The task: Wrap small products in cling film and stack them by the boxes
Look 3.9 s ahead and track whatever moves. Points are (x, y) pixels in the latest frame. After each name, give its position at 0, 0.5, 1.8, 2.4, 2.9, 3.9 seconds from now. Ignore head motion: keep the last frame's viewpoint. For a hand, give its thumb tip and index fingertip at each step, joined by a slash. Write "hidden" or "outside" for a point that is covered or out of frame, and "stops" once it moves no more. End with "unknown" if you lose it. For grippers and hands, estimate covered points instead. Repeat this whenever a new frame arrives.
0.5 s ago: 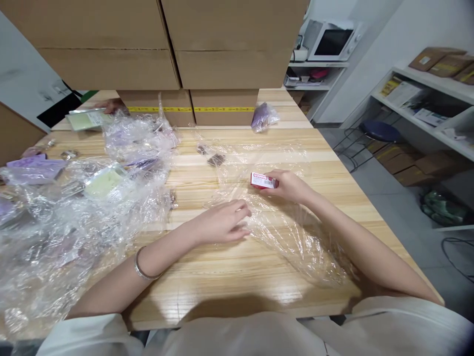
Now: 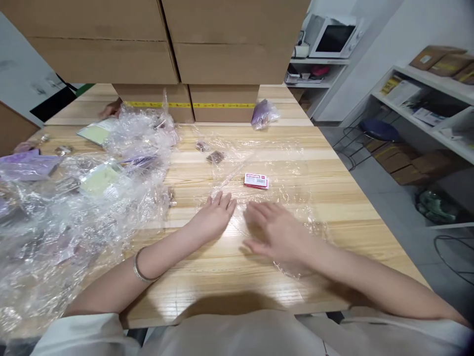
clear cling film sheet: (263, 198) (260, 201) (251, 172) stops
left hand: (223, 216)/(235, 203) (202, 214)/(198, 221) (239, 202)/(237, 178) (198, 159)/(194, 163) (177, 147)/(173, 149) (204, 188)/(213, 184)
right hand: (246, 236)/(246, 206) (314, 234)/(306, 242) (259, 193)/(258, 173) (266, 200)/(270, 180) (266, 200)/(270, 181) (295, 196)/(281, 189)

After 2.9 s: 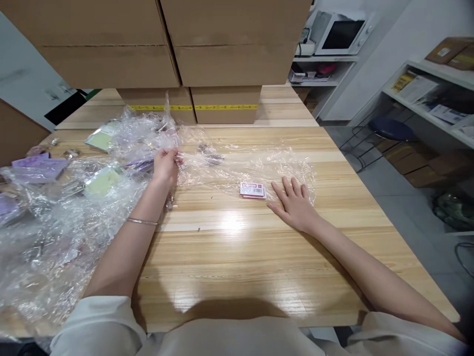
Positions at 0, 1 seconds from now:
left hand: (178, 150)/(174, 151) (205, 190)/(214, 187)
right hand: (269, 203)/(272, 183) (299, 200)/(284, 192)

